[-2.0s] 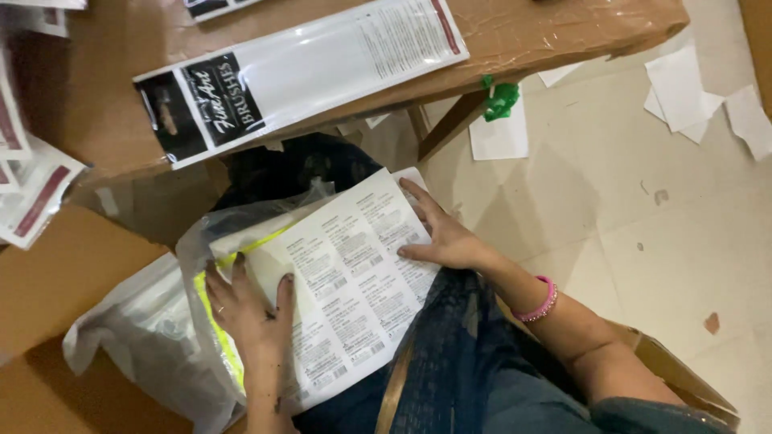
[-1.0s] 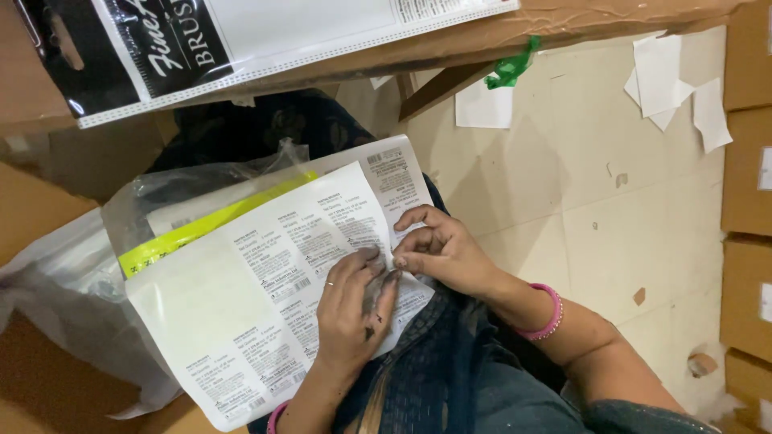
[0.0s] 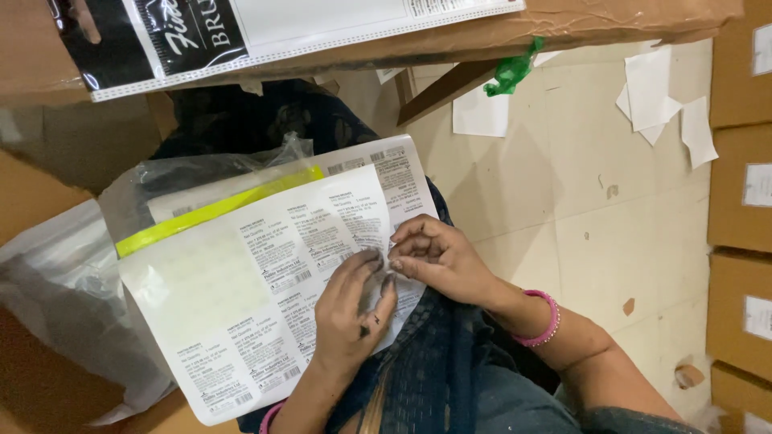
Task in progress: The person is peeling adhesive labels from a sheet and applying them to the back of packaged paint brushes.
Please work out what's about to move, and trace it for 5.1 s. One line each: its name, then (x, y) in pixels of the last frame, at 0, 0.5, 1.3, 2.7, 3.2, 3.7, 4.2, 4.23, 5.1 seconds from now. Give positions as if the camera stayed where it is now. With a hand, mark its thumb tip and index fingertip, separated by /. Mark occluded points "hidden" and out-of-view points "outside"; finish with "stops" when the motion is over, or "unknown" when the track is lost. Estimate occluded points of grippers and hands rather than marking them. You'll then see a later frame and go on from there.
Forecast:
white sheet of printed labels: (268, 291) (267, 292) (263, 293) (266, 294) (278, 279) (277, 255) stops
white printed adhesive label: (364, 223) (366, 226) (362, 225) (340, 236) (221, 246) (318, 199) (285, 68) (283, 57) outside
white printed adhesive label: (276, 253) (277, 251) (269, 255) (253, 241) (276, 250) (266, 246) (255, 243) stops
left hand: (388, 281)/(377, 261) (387, 283)/(380, 269) (385, 279)/(373, 265) (308, 259)/(305, 242) (217, 271)/(218, 255) (297, 242)/(272, 220) (214, 86)/(196, 67) (207, 69)/(191, 54) (220, 18)/outside
right hand: (402, 262)/(396, 242) (401, 269)/(400, 242) (400, 270)/(403, 251) (406, 251)/(402, 249) (399, 248)/(393, 221) (367, 216)/(368, 202) (395, 61)/(394, 49) (396, 46)/(393, 30) (369, 3)/outside

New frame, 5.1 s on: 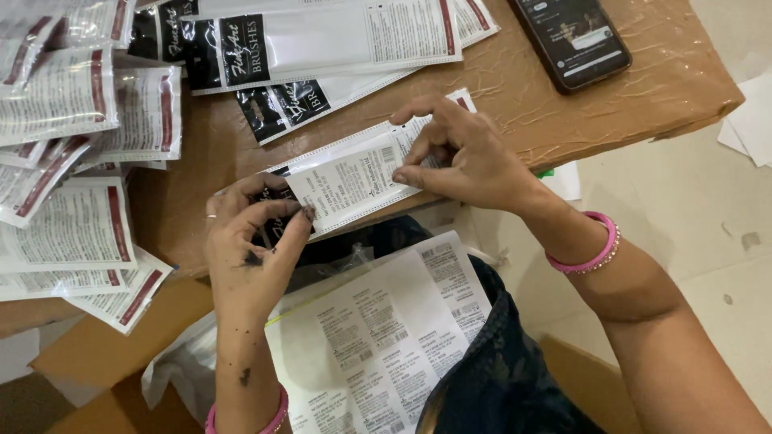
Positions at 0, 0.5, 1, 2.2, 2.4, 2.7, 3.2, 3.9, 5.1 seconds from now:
white sheet of printed labels: (362, 347) (362, 347) (362, 347) (362, 347) (362, 347) (362, 347) (362, 347) (362, 347) (357, 372)
white printed adhesive label: (347, 182) (344, 187) (355, 184) (366, 179) (363, 180) (377, 192) (376, 216) hidden hidden
white printed adhesive label: (344, 336) (344, 336) (344, 336) (344, 336) (344, 336) (344, 336) (344, 336) hidden (363, 335)
black and white brush package: (356, 176) (356, 176) (356, 176) (356, 176) (356, 176) (386, 177) (368, 203) outside hidden
left hand: (303, 219)/(299, 207) (301, 221)/(297, 211) (314, 223)/(302, 210) (338, 197)/(311, 212) (331, 195)/(306, 214) (309, 206)/(287, 213) (257, 294)/(231, 277) (336, 328)/(313, 302) (342, 335)/(336, 318)
right hand: (400, 176)/(398, 122) (396, 176)/(400, 126) (404, 175)/(410, 128) (395, 179)/(405, 123) (397, 159)/(412, 111) (425, 163)/(429, 128) (469, 245)/(439, 198) outside (396, 339)/(378, 309)

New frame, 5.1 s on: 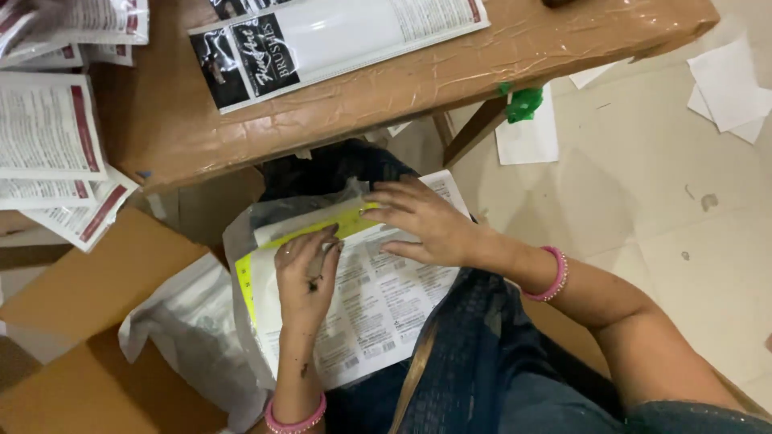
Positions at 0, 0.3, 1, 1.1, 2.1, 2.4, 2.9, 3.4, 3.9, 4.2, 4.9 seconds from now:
white sheet of printed labels: (347, 295) (357, 305) (359, 304) (362, 304) (354, 300) (354, 304) (358, 301) (355, 290) stops
white printed adhesive label: (353, 265) (359, 268) (363, 273) (365, 273) (356, 267) (358, 267) (349, 216) (336, 152) (320, 67) (320, 52) (323, 58)
left hand: (335, 246)/(329, 230) (318, 263)/(299, 238) (315, 271)/(314, 261) (314, 270)/(314, 260) (299, 247)/(280, 207) (305, 249)/(270, 193) (307, 244)/(301, 206) (358, 176)/(340, 134) (275, 78)/(266, 69) (276, 61)/(272, 56) (285, 68)/(280, 66)
right hand: (387, 247)/(370, 215) (388, 244)/(370, 236) (338, 261)/(323, 255) (334, 260)/(323, 257) (326, 258)/(313, 249) (339, 261)/(334, 257) (442, 313)/(449, 312) (367, 172)/(331, 129) (394, 45)/(390, 38) (381, 26)/(384, 3) (380, 43)/outside

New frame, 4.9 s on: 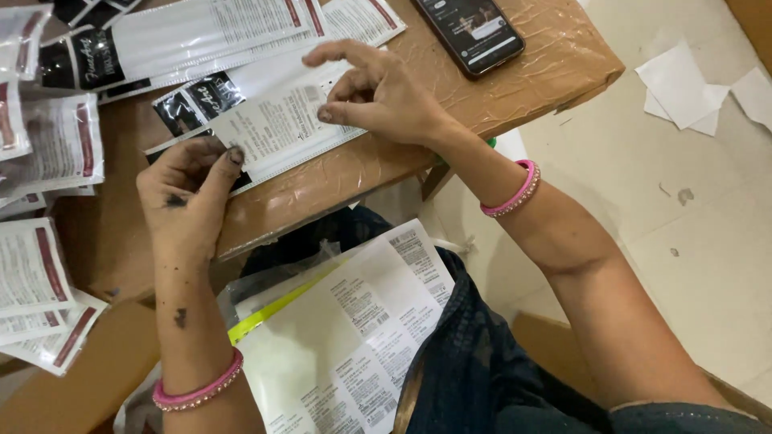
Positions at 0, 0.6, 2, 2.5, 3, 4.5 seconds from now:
white printed adhesive label: (275, 124) (272, 129) (271, 134) (263, 136) (270, 134) (83, 355)
black and white brush package: (275, 123) (275, 123) (275, 123) (275, 123) (275, 123) outside
left hand: (233, 153)/(229, 150) (236, 164)/(181, 127) (234, 174)/(189, 141) (232, 169)/(189, 139) (240, 156)/(203, 133) (279, 337)/(240, 312)
right hand: (323, 117)/(314, 75) (323, 118)/(329, 60) (326, 120)/(334, 86) (323, 122)/(330, 89) (319, 121)/(329, 91) (290, 315)/(255, 317)

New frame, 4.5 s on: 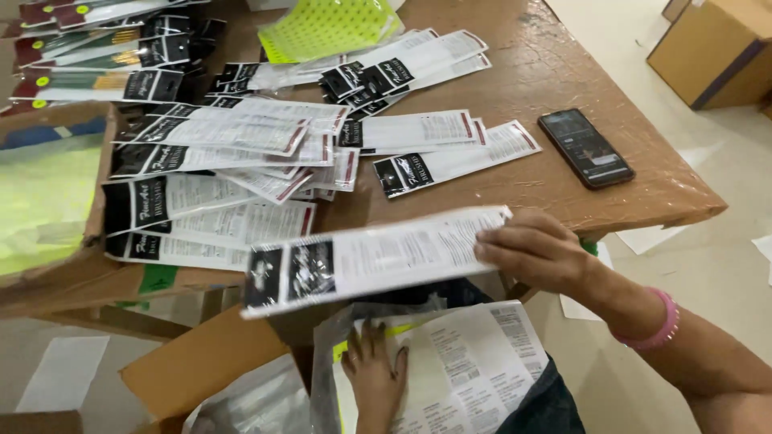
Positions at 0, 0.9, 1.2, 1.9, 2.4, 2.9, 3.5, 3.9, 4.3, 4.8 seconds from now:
white sheet of printed labels: (428, 380) (428, 380) (428, 380) (433, 399) (440, 397) (438, 408) (450, 372) (442, 406) (449, 395) (451, 394)
black and white brush package: (457, 159) (442, 181) (432, 202) (445, 222) stops
left hand: (402, 351)/(378, 323) (405, 340)/(388, 318) (406, 337)/(394, 318) (385, 353)/(379, 339) (450, 336)/(438, 322) (447, 328)/(438, 310) (438, 316)/(427, 293) (442, 337)/(427, 309) (449, 334)/(423, 303) (451, 332)/(427, 296)
right hand: (484, 257)/(475, 246) (457, 222)/(451, 194) (450, 212)/(448, 180) (446, 341)/(426, 307) (467, 333)/(455, 316) (464, 334)/(461, 320) (455, 327)/(452, 315) (462, 339)/(458, 323) (471, 338)/(466, 330) (473, 339)/(476, 330)

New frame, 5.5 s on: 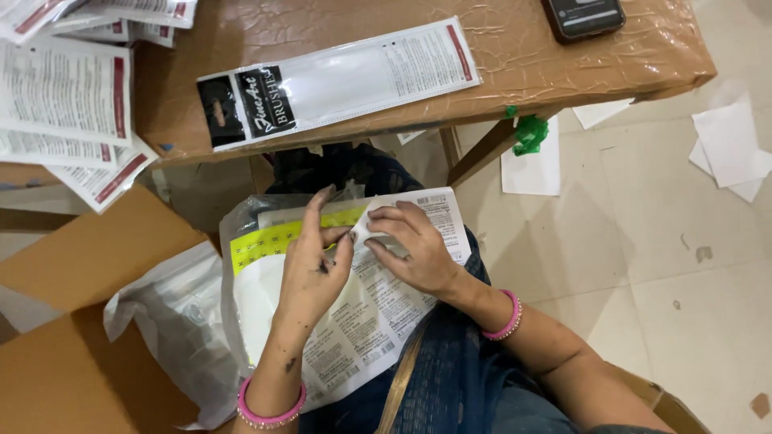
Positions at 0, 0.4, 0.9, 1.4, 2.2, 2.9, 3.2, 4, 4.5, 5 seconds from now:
white sheet of printed labels: (338, 307) (337, 309) (337, 305) (330, 292) (326, 315) (322, 313) (325, 311) (329, 310) (330, 302) (332, 294)
left hand: (348, 237)/(326, 187) (344, 239)/(324, 190) (327, 231)/(323, 199) (384, 288)/(366, 268) (378, 302)/(371, 291) (379, 304)/(372, 292) (365, 296)/(359, 285) (369, 295)/(360, 282) (355, 302)/(348, 291) (413, 301)/(408, 281)
right hand: (371, 245)/(373, 230) (370, 243)/(371, 236) (377, 246)/(389, 197) (400, 265)/(390, 251) (399, 294)/(387, 279) (395, 294)/(384, 280) (397, 286)/(388, 270) (395, 286)/(387, 270) (436, 293)/(409, 261) (451, 284)/(435, 269)

